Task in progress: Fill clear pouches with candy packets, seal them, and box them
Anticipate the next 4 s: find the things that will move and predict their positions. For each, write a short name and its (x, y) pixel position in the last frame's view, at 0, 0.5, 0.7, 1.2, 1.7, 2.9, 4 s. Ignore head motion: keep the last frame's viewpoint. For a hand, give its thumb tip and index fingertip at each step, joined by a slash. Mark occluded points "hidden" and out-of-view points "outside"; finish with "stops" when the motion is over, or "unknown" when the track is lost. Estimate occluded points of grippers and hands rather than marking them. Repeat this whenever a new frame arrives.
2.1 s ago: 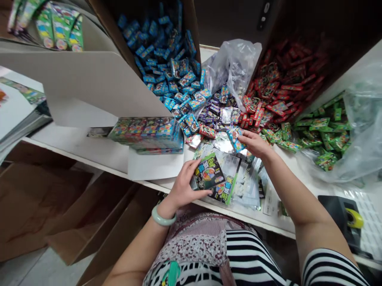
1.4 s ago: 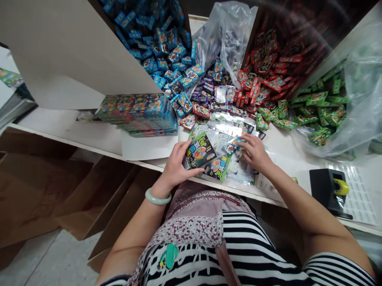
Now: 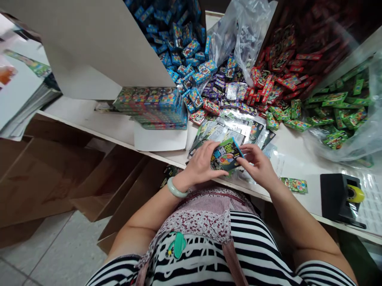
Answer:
black and green printed pouch: (226, 156) (222, 169) (221, 168) (216, 170) (217, 171) (219, 168) (216, 170)
blue candy packet: (237, 149) (229, 151) (226, 151) (219, 151) (216, 153) (222, 149) hidden
left hand: (226, 170)/(220, 144) (219, 163)/(217, 143) (216, 163)/(215, 146) (213, 150)/(212, 145) (211, 149)/(208, 150) (213, 150)/(211, 149) (218, 152)/(214, 151)
right hand: (237, 160)/(238, 149) (238, 159)/(245, 147) (232, 157)/(238, 150) (228, 154)/(230, 150) (220, 151)/(224, 153) (277, 151)/(278, 153) (215, 148)/(223, 150)

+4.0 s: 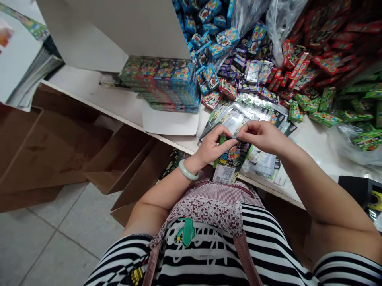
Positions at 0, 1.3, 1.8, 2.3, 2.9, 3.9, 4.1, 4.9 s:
black and green printed pouch: (230, 160) (161, 76) hidden hidden hidden hidden hidden hidden
black and green printed pouch: (254, 129) (254, 129) (254, 129) (254, 129) (240, 145) (244, 147) (250, 143) (244, 131)
left hand: (235, 141)/(230, 139) (168, 91)/(175, 68) unknown
right hand: (232, 136)/(240, 139) (215, 160)/(218, 160) unknown

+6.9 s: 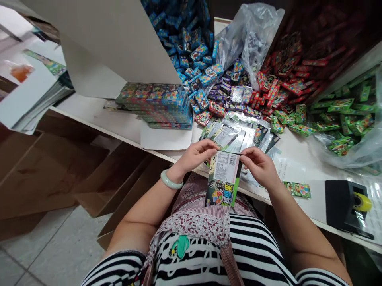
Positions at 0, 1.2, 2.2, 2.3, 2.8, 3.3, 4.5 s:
black and green printed pouch: (223, 180) (215, 185) (214, 184) (217, 182) (222, 161) (235, 149) (235, 149)
sheet of small oval stickers: (285, 173) (285, 173) (285, 173) (285, 173) (285, 173) (289, 179) (295, 183)
left hand: (219, 151)/(219, 151) (216, 151)/(212, 151) (214, 160)/(215, 157) (217, 157)/(218, 153) (218, 137)/(218, 138) (263, 159)/(265, 155) (280, 169)/(282, 166)
right hand: (239, 157)/(240, 158) (224, 155)/(230, 155) (232, 161)/(233, 161) (234, 158)/(234, 158) (283, 161)/(281, 159) (303, 173)/(306, 166) (308, 176)/(312, 169)

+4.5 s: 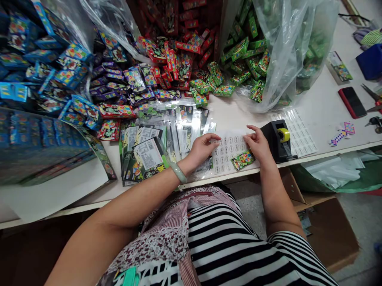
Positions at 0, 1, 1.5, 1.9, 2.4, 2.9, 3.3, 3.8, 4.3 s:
right hand: (244, 137)/(246, 127) (241, 139)/(241, 137) (239, 139)/(243, 138) (240, 139)/(243, 141) (240, 140)/(244, 141) (236, 144)/(239, 140) (236, 143)/(241, 142) (237, 143)/(242, 142) (238, 141)/(240, 139)

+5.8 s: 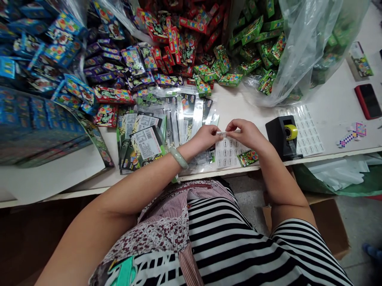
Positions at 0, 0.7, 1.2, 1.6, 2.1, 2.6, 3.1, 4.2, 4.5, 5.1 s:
black and green printed pouch: (148, 146) (148, 146) (148, 146) (148, 146) (148, 146) (148, 146) (148, 146) (157, 160) (151, 176) (127, 198)
small flat green candy wrapper: (248, 158) (248, 158) (248, 158) (248, 158) (249, 155) (236, 154) stops
left hand: (222, 138)/(220, 138) (222, 140)/(220, 139) (223, 137)/(219, 139) (222, 138)/(220, 136) (222, 135)/(221, 135) (224, 137)/(221, 139) (225, 137)/(221, 137) (137, 140)/(136, 130) (134, 150)/(134, 146) (110, 174)/(108, 168)
right hand: (226, 134)/(227, 133) (224, 134)/(224, 135) (224, 132)/(222, 133) (249, 153)/(244, 146) (253, 154)/(247, 151) (257, 132)/(253, 129) (251, 132)/(250, 133) (190, 146)/(196, 143) (142, 155)/(159, 151) (95, 169)/(115, 164)

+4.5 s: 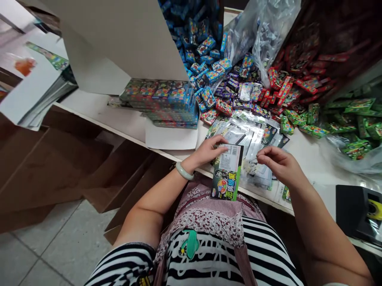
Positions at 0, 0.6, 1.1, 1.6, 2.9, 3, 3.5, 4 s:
black and green printed pouch: (227, 172) (227, 179) (228, 179) (228, 180) (234, 153) (234, 156) (234, 152) (239, 149)
green candy packet: (313, 131) (313, 131) (313, 131) (313, 131) (297, 144) (297, 144) (299, 146) (307, 145)
left hand: (227, 147)/(227, 145) (226, 157)/(226, 153) (233, 154)/(228, 151) (229, 162)/(233, 155) (226, 161)/(230, 140) (226, 164)/(236, 144) (226, 160)/(235, 140) (234, 163)/(237, 137)
right hand: (256, 156)/(259, 158) (231, 151)/(236, 153) (229, 149)/(237, 152) (225, 156)/(228, 156) (310, 151)/(303, 139) (305, 153)/(301, 143) (302, 151)/(301, 142) (296, 150)/(309, 134)

